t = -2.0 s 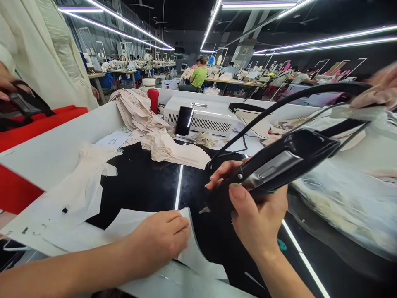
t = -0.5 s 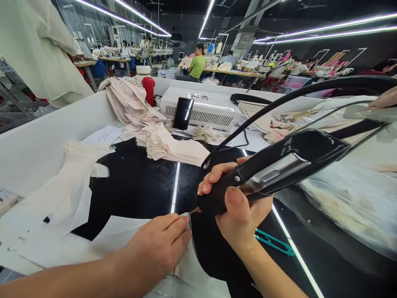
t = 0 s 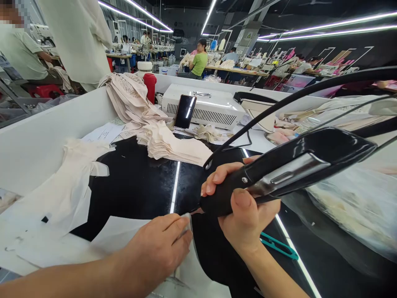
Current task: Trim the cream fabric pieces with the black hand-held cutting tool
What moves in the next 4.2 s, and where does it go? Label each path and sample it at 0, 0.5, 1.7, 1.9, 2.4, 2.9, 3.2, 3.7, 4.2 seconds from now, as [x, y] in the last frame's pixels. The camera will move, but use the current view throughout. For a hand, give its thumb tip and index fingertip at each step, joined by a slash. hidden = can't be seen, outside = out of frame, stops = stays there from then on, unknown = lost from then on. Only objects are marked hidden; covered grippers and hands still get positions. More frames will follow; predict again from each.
black hand-held cutting tool: [285, 172] [291, 171] [280, 174] [273, 175] [262, 179] [310, 199] [371, 226] hidden [396, 252]
cream fabric piece: [155, 252] [155, 252] [154, 253] [153, 253] [137, 232] [141, 231] [133, 227] stops
left hand: [183, 236]/[192, 231] [182, 235]/[191, 231] [187, 238]/[190, 229] [186, 239]/[190, 229] [188, 228]/[189, 228] [182, 217]/[186, 213] [197, 256]/[200, 252] [200, 274]/[203, 251] [199, 273]/[200, 252]
right hand: [232, 187]/[244, 168] [242, 183]/[251, 162] [229, 185]/[240, 165] [224, 189]/[236, 165] [227, 180]/[237, 164] [260, 195]/[269, 175] [294, 226]/[297, 191] [313, 265]/[316, 214] [297, 255]/[301, 208]

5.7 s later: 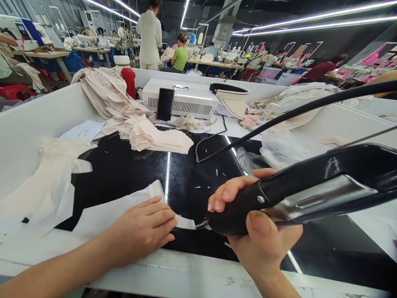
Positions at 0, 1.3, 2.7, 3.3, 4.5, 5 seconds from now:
black hand-held cutting tool: [304, 193] [285, 182] [306, 197] [248, 156] [209, 157] [215, 165]
cream fabric piece: [124, 212] [123, 215] [122, 216] [151, 212] [136, 224] [135, 224]
left hand: [175, 233]/[178, 223] [176, 237]/[179, 228] [173, 230]/[178, 224] [150, 214]/[149, 221] [157, 217]/[160, 207] [158, 225]/[163, 207]
right hand: [249, 204]/[257, 176] [230, 191]/[243, 169] [239, 205]/[250, 177] [212, 161]/[224, 153] [180, 165]/[192, 156] [180, 175]/[192, 160]

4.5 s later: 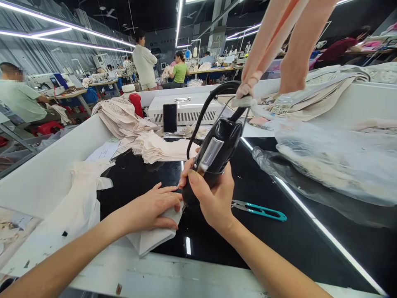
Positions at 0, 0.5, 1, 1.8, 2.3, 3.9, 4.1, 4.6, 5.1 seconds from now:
black hand-held cutting tool: [211, 159] [216, 165] [212, 175] [213, 176] [220, 172] [247, 175] [250, 176] [255, 183] [261, 189]
cream fabric piece: [155, 233] [155, 234] [154, 236] [163, 232] [175, 216] [166, 232] [167, 231] [171, 231] [167, 233]
left hand: [175, 226]/[176, 216] [177, 235]/[180, 216] [176, 234]/[186, 210] [183, 233]/[187, 213] [173, 220]/[169, 228] [168, 200]/[176, 203] [172, 203]/[179, 206] [174, 202]/[175, 209] [171, 205]/[176, 207]
right hand: [185, 169]/[196, 160] [185, 177]/[196, 164] [185, 184]/[192, 168] [193, 181]/[197, 167] [197, 178]/[203, 162] [212, 187]/[218, 165] [218, 187]/[221, 167] unknown

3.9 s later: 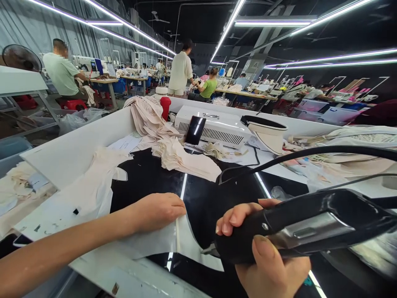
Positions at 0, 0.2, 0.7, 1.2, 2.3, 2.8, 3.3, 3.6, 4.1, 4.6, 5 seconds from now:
black hand-held cutting tool: [304, 229] [308, 232] [314, 242] [320, 252] [248, 174] [245, 175] [248, 176] [255, 182] [249, 181] [266, 188] [258, 190]
left hand: [176, 211]/[182, 217] [180, 216]/[185, 221] [181, 216]/[181, 223] [178, 218]/[182, 221] [176, 220]/[181, 222] unknown

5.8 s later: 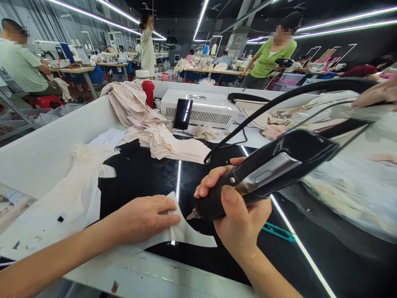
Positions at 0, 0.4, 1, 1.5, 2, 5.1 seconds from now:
black hand-held cutting tool: [265, 174] [311, 207] [311, 199] [295, 190] [275, 181] [343, 183]
cream fabric piece: [165, 233] [155, 215] [154, 214] [152, 216] [152, 217] [180, 251]
left hand: [169, 218]/[177, 220] [182, 229]/[187, 230] [177, 233]/[184, 232] [179, 230]/[187, 234] [181, 233]/[187, 234] [198, 247]/[187, 229]
right hand: [221, 180]/[232, 165] [261, 211]/[271, 184] [257, 208]/[266, 182] [235, 197]/[248, 177] [224, 187]/[236, 170] unknown

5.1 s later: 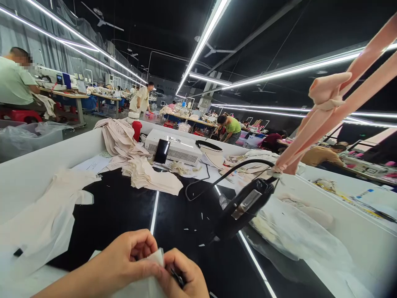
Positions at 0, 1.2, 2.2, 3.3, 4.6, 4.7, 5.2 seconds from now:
cream fabric piece: [146, 280] [134, 272] [132, 272] [135, 277] stops
left hand: [163, 270]/[154, 258] [161, 239]/[150, 243] [158, 238]/[150, 244] [163, 243]/[154, 248] stops

